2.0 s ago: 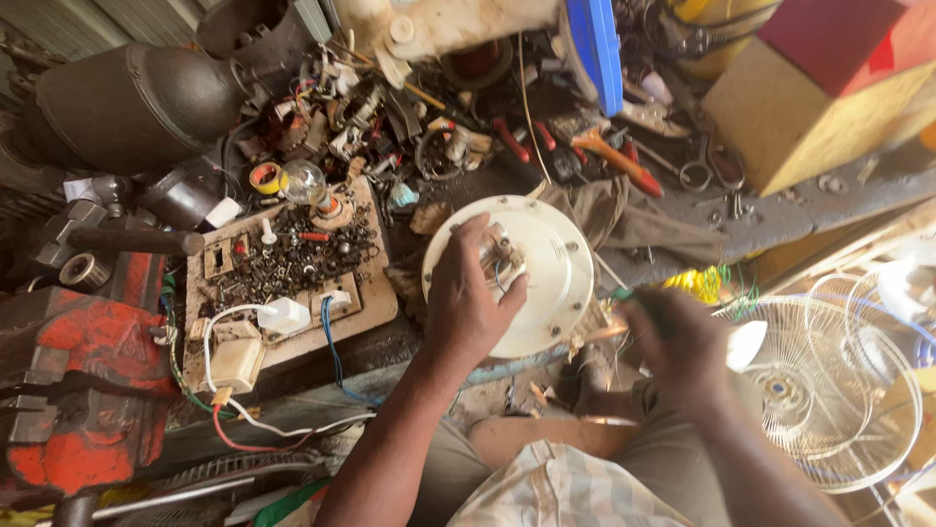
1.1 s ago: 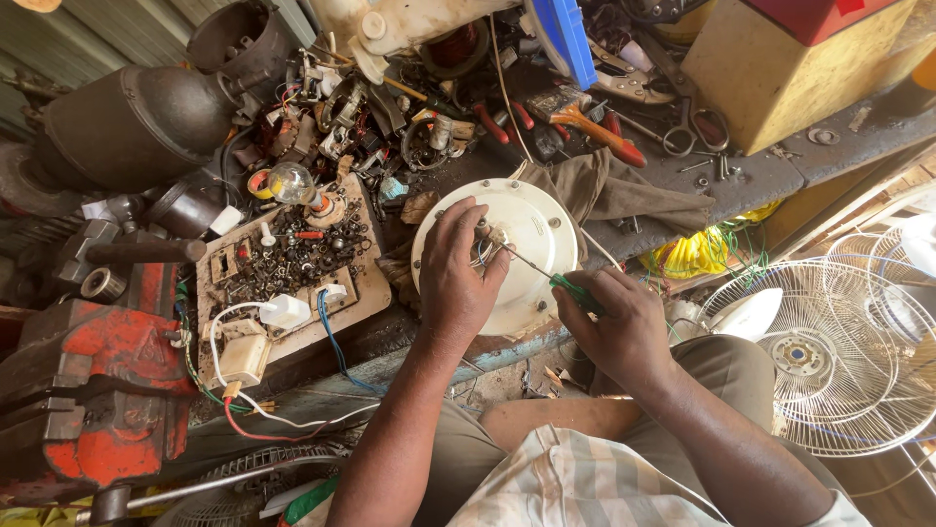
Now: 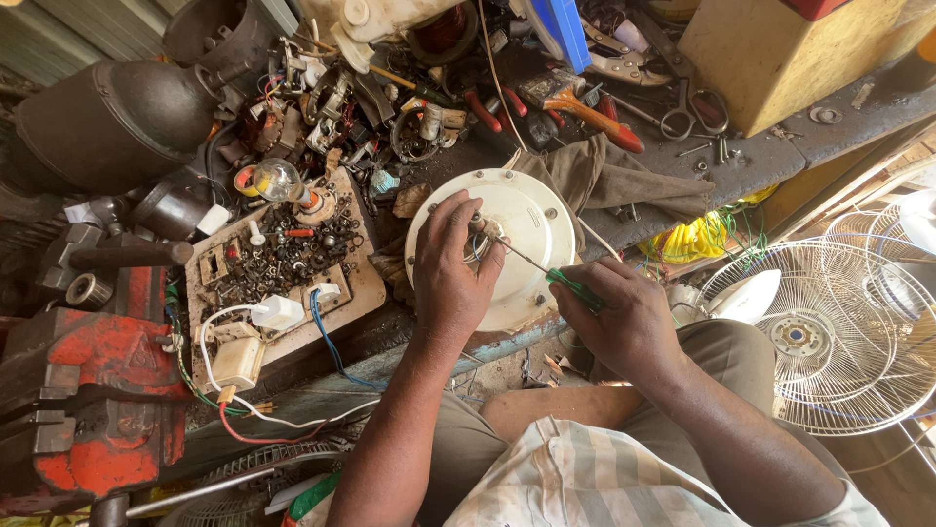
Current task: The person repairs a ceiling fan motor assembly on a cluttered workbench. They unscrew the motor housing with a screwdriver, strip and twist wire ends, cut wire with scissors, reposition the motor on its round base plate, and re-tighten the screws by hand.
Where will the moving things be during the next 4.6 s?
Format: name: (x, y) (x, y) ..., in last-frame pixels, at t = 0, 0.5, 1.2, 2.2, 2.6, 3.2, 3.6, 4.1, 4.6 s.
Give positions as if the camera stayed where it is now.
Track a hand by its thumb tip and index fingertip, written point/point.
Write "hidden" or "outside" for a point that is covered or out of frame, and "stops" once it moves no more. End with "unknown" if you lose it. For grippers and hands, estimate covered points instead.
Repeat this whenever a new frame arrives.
green-handled screwdriver: (553, 274) (537, 276) (539, 271) (541, 275) (542, 279) (539, 277) (533, 279) (538, 270) (544, 268)
left hand: (502, 244)/(475, 201) (484, 253)/(453, 208) (472, 256)/(465, 250) (466, 262)/(453, 259) (496, 255)/(459, 226) (494, 253)/(459, 244) (491, 256)/(457, 256) (480, 275)/(468, 265) (450, 286)/(453, 265)
right hand: (556, 296)/(560, 276) (546, 290)/(550, 273) (549, 285)/(567, 262) (546, 289)/(559, 271) (546, 293)/(560, 278) (541, 287)/(552, 275) (543, 284)/(547, 268) (544, 285)/(563, 235) (553, 280)/(554, 247)

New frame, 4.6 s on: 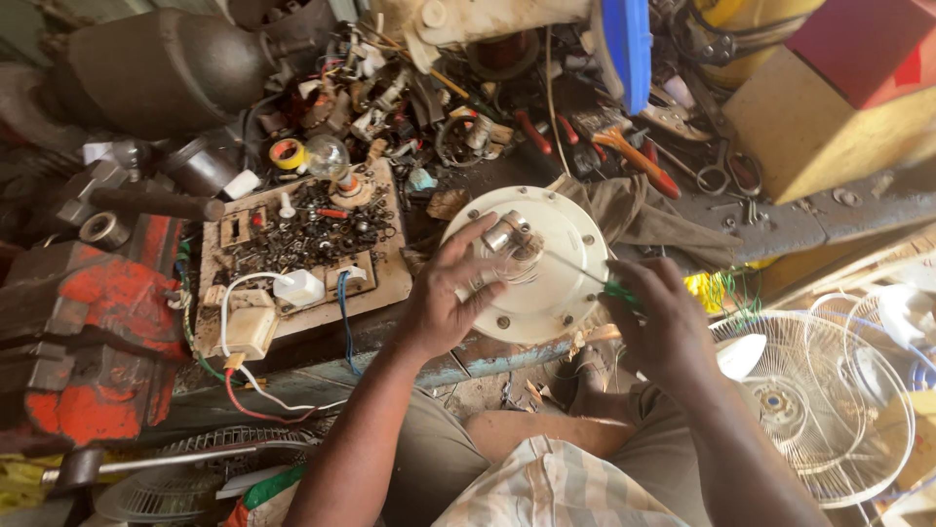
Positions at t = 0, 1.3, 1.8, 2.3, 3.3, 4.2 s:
green-handled screwdriver: (605, 285) (663, 163) stops
blue twin test lead cable: (349, 354) (349, 354) (349, 354) (349, 354) (349, 354) (348, 383)
left hand: (508, 287)/(511, 269) (484, 292)/(478, 284) (470, 271)/(469, 262) (454, 234)/(452, 228) (458, 259)/(452, 247) (338, 399)/(316, 393)
right hand: (605, 300)/(613, 268) (638, 166)/(647, 142) (481, 290)/(492, 265) (496, 305)/(494, 296) (516, 304)/(512, 296) (493, 433)/(487, 423)

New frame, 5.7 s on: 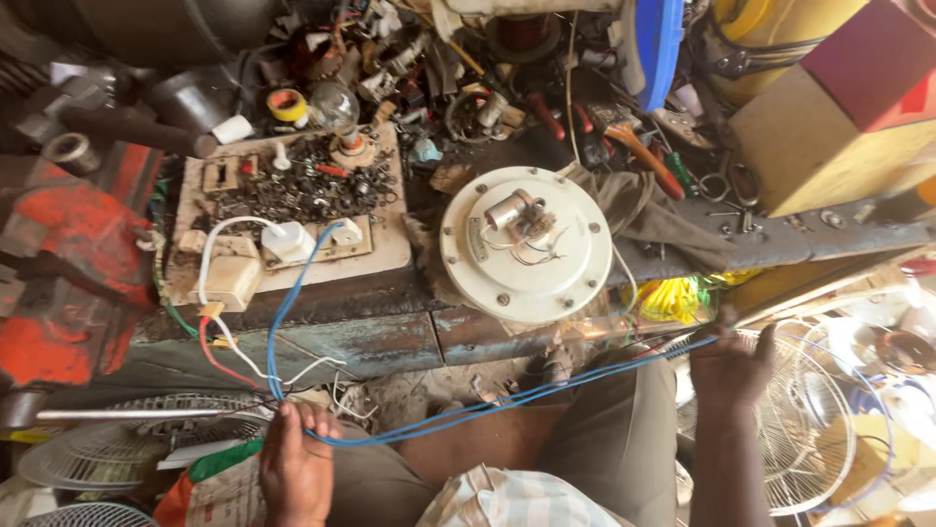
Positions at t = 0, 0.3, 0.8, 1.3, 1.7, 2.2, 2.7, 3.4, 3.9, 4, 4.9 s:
blue twin test lead cable: (424, 427) (441, 419) (581, 395) (559, 409) (623, 411) (655, 400) (568, 363) (518, 373) (512, 354) (515, 355) (549, 341)
left hand: (282, 405)/(300, 419) (338, 407)/(286, 397) (589, 417)/(586, 402) (456, 414)/(460, 401) (485, 366)/(483, 362) (599, 416)/(608, 375) (575, 378)/(577, 368) (358, 295)/(355, 298) (381, 257)/(368, 261) (375, 263)/(364, 267) (476, 320)/(480, 294)
right hand: (784, 315)/(737, 291) (734, 377)/(703, 368) (601, 449)/(568, 390) (856, 391)/(850, 375) outside (712, 381)/(687, 370) (556, 399)/(546, 392) (720, 329)/(698, 312) (666, 324)/(648, 322) (662, 321)/(642, 316) (663, 322)/(660, 305)

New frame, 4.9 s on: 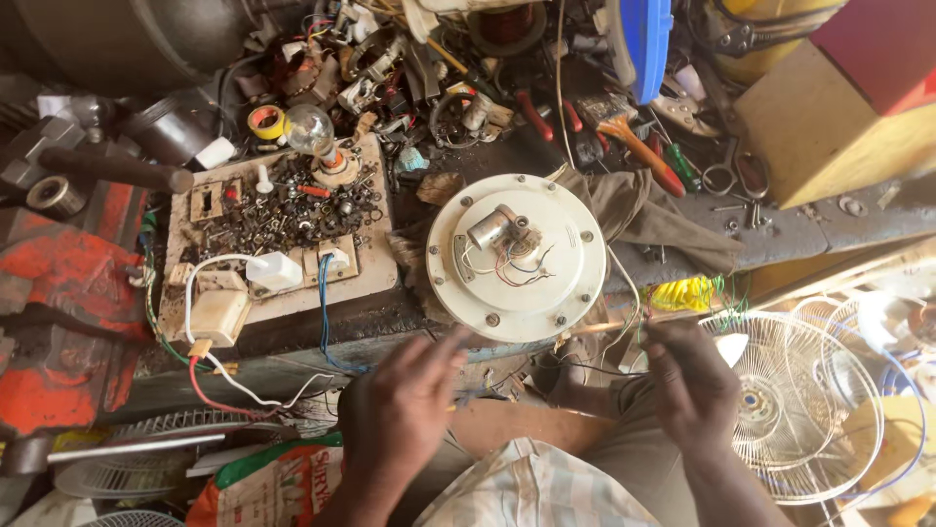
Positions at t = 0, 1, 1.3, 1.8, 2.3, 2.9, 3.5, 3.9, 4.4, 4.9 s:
blue twin test lead cable: (534, 373) (535, 341) (537, 335) (533, 335) (527, 336) (531, 334) (527, 335) (526, 336) (515, 349) (502, 353)
left hand: (454, 360)/(457, 332) (518, 313)/(513, 303) (520, 306)/(514, 298) (514, 300)/(505, 296) (506, 300)/(500, 297) (506, 298)/(498, 296) (503, 300)/(497, 296) (499, 301)/(493, 294) (486, 317)/(481, 317) (472, 319)/(466, 316)
right hand: (655, 348)/(652, 330) (614, 319)/(611, 301) (600, 316)/(597, 297) (590, 311)/(586, 293) (588, 314)/(583, 297) (592, 282)/(587, 266) (584, 282)/(579, 266) (581, 283)/(577, 267) (595, 293)/(594, 278) (557, 319)/(552, 303)

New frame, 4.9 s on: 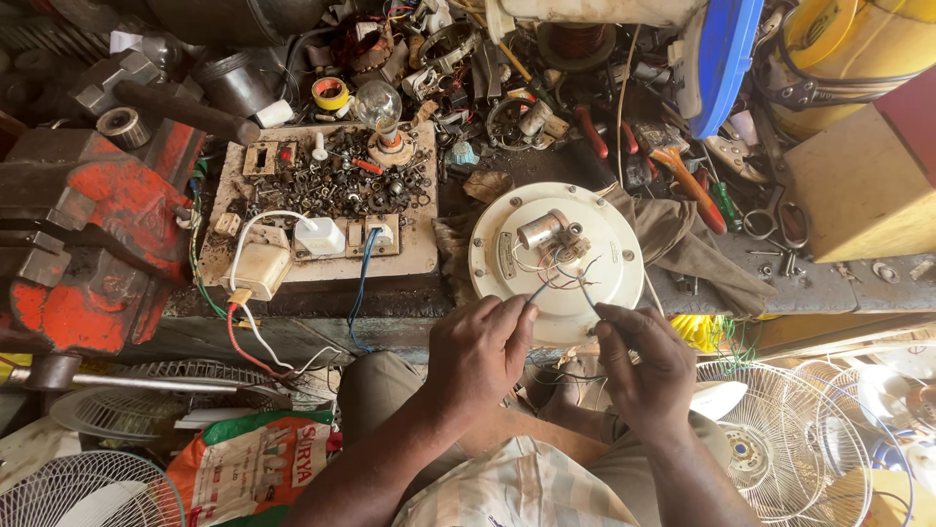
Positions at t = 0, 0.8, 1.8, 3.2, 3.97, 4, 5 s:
blue twin test lead cable: (550, 348) (532, 338) (524, 333) (516, 334) (505, 341) (506, 343) (474, 326)
left hand: (530, 309)/(523, 306) (512, 297)/(505, 299) (500, 293)/(493, 299) (493, 290)/(484, 301) (489, 291)/(473, 276) (492, 286)/(476, 265) (483, 256)/(482, 242)
right hand: (605, 326)/(604, 309) (574, 313)/(576, 303) (564, 312)/(568, 304) (558, 313)/(565, 304) (544, 348)/(557, 335) (535, 344)/(548, 335) (505, 279)/(512, 268)

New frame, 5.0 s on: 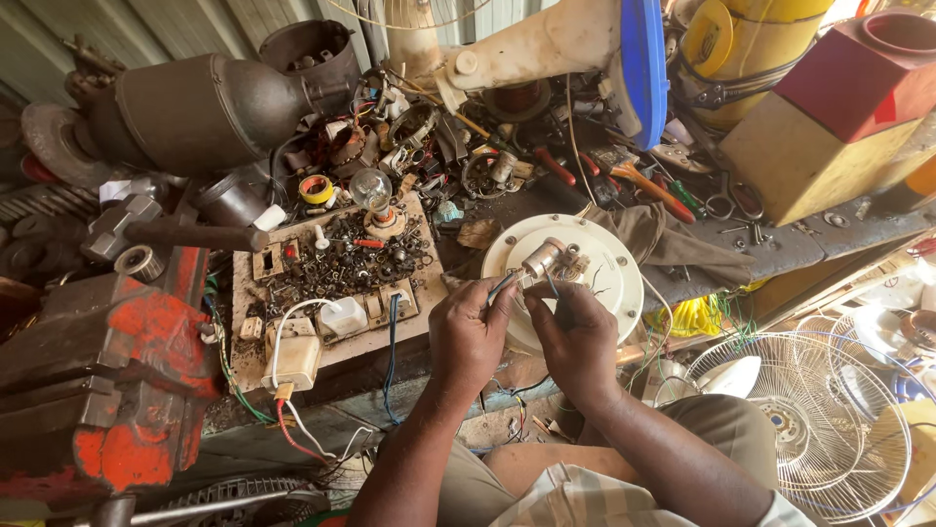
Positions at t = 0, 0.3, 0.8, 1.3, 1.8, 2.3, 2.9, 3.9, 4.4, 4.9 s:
blue twin test lead cable: (519, 351) (517, 351) (519, 355) (527, 361) (526, 366) (553, 375) (569, 359) (558, 352) (555, 356) (540, 359)
left hand: (511, 288)/(507, 277) (509, 288)/(505, 276) (508, 288)/(504, 278) (519, 306)/(521, 292) (509, 304)/(511, 289) (501, 338)/(497, 331) (548, 318)/(542, 311) (534, 312)/(528, 304) (529, 317)/(521, 303) (539, 292)/(535, 280)
right hand: (533, 304)/(537, 293) (533, 304)/(534, 292) (532, 304)/(536, 296) (538, 306)/(560, 286) (554, 317)/(575, 299) (623, 338)/(612, 302) (604, 324)/(604, 307) (593, 321)/(592, 300) (597, 326)/(599, 309) (550, 305)/(577, 292)

